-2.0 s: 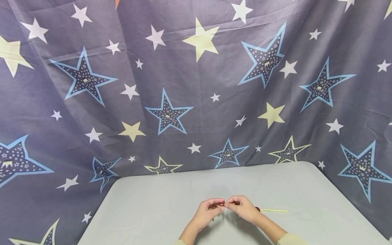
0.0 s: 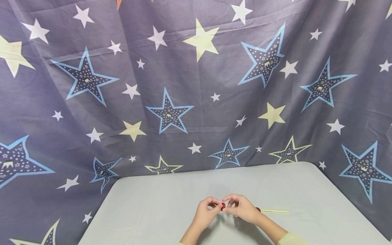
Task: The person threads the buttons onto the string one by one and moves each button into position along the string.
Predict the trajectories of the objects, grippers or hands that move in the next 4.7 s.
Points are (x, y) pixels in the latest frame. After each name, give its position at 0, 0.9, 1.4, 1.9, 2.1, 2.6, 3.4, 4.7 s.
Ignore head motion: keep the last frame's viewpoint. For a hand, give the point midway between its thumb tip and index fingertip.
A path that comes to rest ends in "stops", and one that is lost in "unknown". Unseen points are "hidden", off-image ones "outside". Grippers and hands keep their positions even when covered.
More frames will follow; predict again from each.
yellow string with threaded buttons: (260, 210) (265, 211) (240, 211) stops
bright red button: (223, 206) (227, 209) (230, 211) (232, 212) (232, 212) (232, 213) (235, 214) (235, 216)
left hand: (217, 204) (217, 206) (215, 208) (214, 210) stops
right hand: (219, 205) (223, 210) (226, 211) (228, 213) (229, 213) (229, 213) (232, 215) (231, 215)

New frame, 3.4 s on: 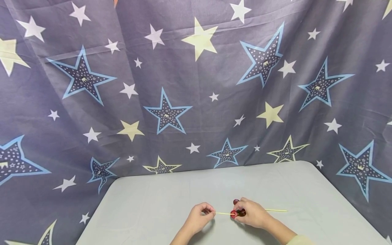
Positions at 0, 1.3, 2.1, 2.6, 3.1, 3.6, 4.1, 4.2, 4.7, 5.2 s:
yellow string with threaded buttons: (241, 212) (241, 212) (256, 209) (256, 209) (243, 211) stops
left hand: (211, 212) (212, 211) (216, 210) (219, 209) (220, 201) (228, 199) (231, 199) stops
right hand: (230, 214) (230, 215) (220, 211) (221, 212) (228, 215) stops

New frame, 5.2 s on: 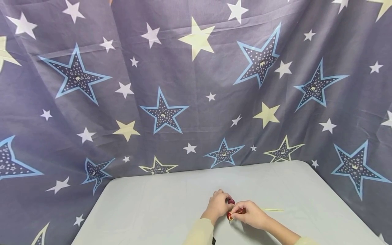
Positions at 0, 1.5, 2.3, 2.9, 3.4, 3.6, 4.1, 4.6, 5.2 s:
yellow string with threaded buttons: (243, 211) (240, 210) (252, 209) stops
dark maroon button: (231, 202) (221, 199) (210, 201) (209, 204) (212, 208) (213, 208) (215, 207) stops
left hand: (227, 202) (218, 200) (207, 202) (206, 204) (209, 205) (209, 206) (212, 206) stops
right hand: (228, 215) (224, 214) (217, 213) (214, 212) (215, 209) (215, 209) (215, 209) (216, 210) (215, 207)

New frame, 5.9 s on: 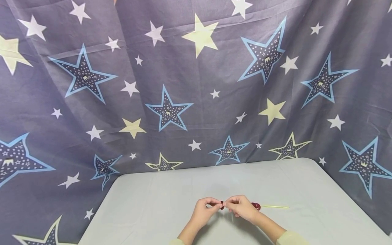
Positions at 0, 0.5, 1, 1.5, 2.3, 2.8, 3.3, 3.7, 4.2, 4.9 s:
yellow string with threaded buttons: (256, 206) (256, 206) (256, 206) (257, 206) (237, 210) (238, 210) (239, 210) (239, 211) (239, 210) (245, 210)
dark maroon button: (222, 205) (222, 205) (221, 204) (222, 206) (225, 210) (230, 211) stops
left hand: (217, 203) (217, 203) (216, 202) (216, 204) (213, 205) (212, 207) (211, 208) stops
right hand: (220, 204) (219, 205) (217, 203) (218, 206) (222, 209) (226, 211) (229, 212) (228, 212) (229, 211) (260, 205)

